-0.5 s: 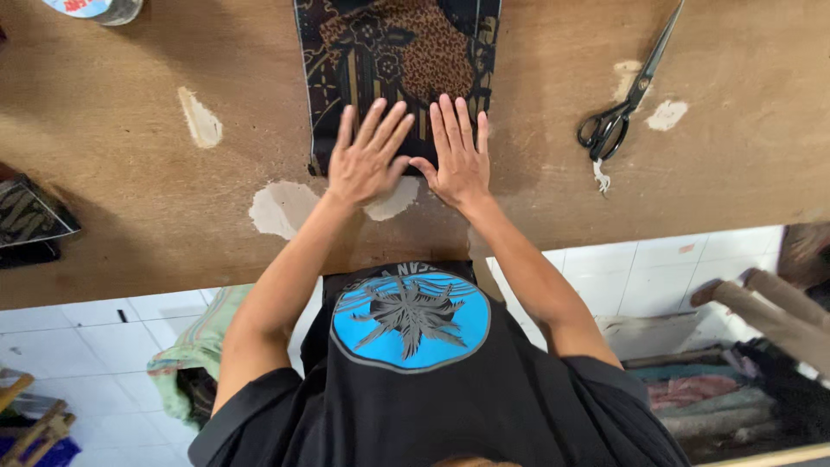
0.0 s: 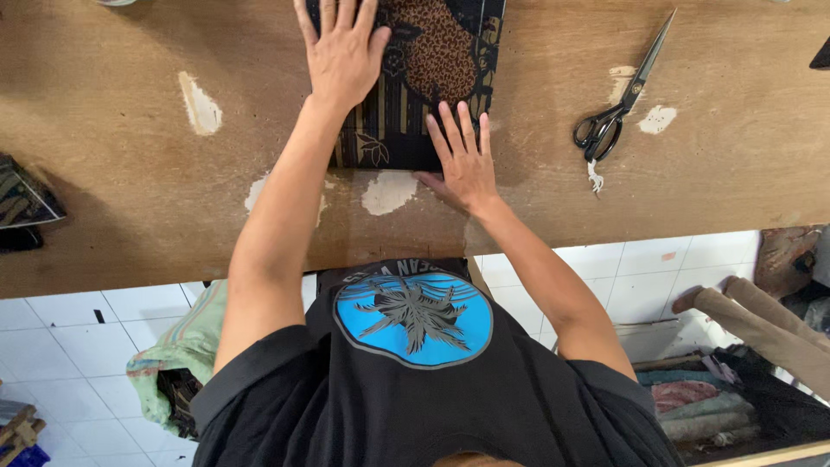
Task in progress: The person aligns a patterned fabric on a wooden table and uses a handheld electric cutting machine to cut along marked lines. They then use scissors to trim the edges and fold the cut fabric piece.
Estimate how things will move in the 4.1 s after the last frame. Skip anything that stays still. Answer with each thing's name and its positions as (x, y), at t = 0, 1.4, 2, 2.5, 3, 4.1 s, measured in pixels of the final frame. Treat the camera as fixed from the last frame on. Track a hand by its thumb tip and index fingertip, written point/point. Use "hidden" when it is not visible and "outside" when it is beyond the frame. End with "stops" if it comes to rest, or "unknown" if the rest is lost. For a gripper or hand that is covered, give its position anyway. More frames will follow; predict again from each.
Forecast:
dark patterned batik fabric: (409, 71) (405, 96) (417, 92) (415, 106) hidden hidden
left hand: (389, 39)/outside (342, 118)/(340, 90) (352, 130)/(323, 106) (363, 196)/(351, 177) (352, 196)/(346, 183) (413, 195)/(413, 163)
right hand: (417, 178)/(433, 116) (478, 98)/(488, 77) (480, 112)/(519, 79) (438, 73)/(444, 38) unknown

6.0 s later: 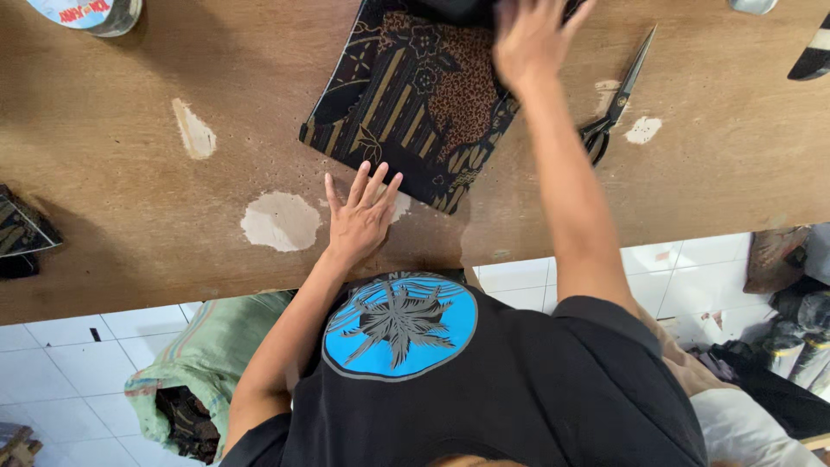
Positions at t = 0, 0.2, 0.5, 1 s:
left hand: (391, 208)/(398, 178) (392, 204)/(394, 177) (383, 187)/(382, 168) (329, 216)/(328, 204)

